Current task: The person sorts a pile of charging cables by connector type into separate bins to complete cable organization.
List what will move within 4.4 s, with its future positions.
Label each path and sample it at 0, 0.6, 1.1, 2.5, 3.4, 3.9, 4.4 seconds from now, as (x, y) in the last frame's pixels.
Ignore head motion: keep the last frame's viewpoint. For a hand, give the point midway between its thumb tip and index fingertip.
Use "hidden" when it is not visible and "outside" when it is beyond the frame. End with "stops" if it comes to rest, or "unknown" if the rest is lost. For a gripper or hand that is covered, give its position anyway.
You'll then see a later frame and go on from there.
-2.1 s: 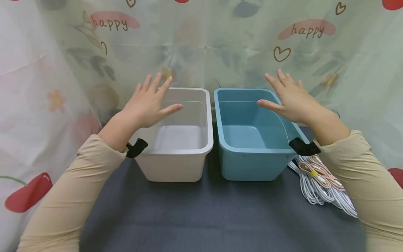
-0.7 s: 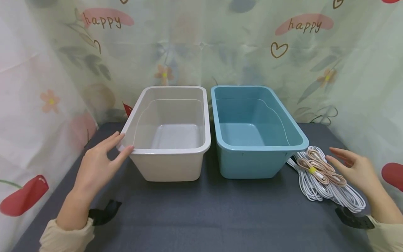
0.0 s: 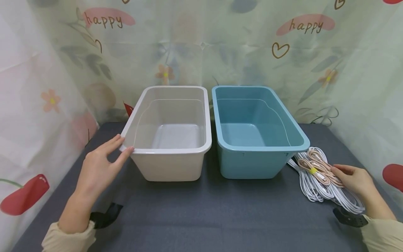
small pink charging cable bundle: (320, 162) (321, 162) (325, 156) (311, 112) (263, 93) (230, 85) (210, 81)
right hand: (328, 165) (328, 165) (334, 159) (321, 116) (276, 94) (246, 84) (225, 82)

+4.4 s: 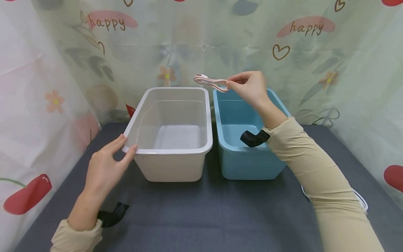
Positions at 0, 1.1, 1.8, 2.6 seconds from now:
small pink charging cable bundle: (211, 82) (185, 82) (189, 91) (186, 130)
right hand: (226, 83) (196, 88) (199, 97) unknown

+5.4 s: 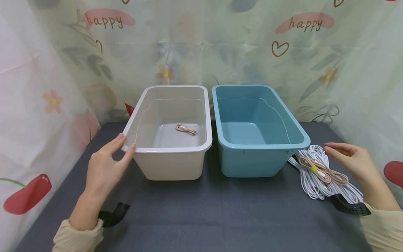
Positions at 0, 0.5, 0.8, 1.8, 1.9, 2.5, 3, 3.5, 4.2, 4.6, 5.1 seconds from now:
larger pink charging cable bundle: (332, 174) (332, 174) (331, 174) (331, 169) (330, 165) (329, 148) (329, 130) (320, 113) (297, 98) (276, 92) (253, 91)
right hand: (318, 147) (327, 163) (328, 168) (329, 166) (327, 163) unknown

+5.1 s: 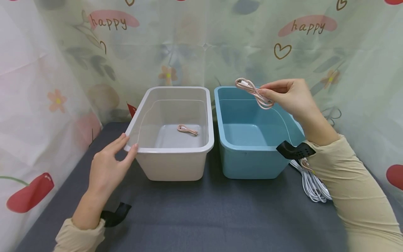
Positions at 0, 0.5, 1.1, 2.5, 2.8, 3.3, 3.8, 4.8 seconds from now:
larger pink charging cable bundle: (255, 92) (232, 94) (207, 94) (186, 92) (187, 92) (187, 97) (197, 130) (197, 130)
right hand: (256, 92) (235, 92) (211, 93) (190, 92) (192, 93) (192, 98) (192, 93) (197, 82)

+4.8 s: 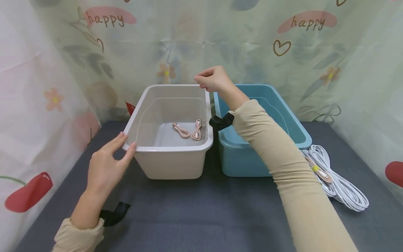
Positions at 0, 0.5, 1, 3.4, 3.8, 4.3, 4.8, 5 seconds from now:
pink cable with yellow tie: (315, 169) hidden hidden (315, 169) (314, 169) (320, 162) (321, 148) (322, 143)
right hand: (196, 80) (210, 83) (236, 92) (307, 161) (307, 162) (314, 157) (313, 143) (317, 138)

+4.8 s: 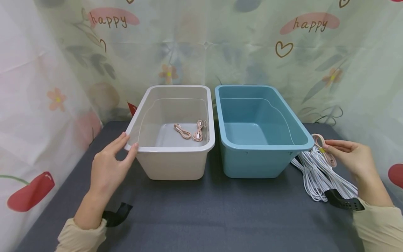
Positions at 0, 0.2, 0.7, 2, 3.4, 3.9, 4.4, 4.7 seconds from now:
pink cable with yellow tie: (323, 150) (324, 145) (323, 134) (288, 108) (238, 98) (221, 96) (209, 92) (202, 91)
right hand: (316, 144) (319, 140) (320, 129) (284, 102) (235, 93) (218, 91) (207, 88) (200, 87)

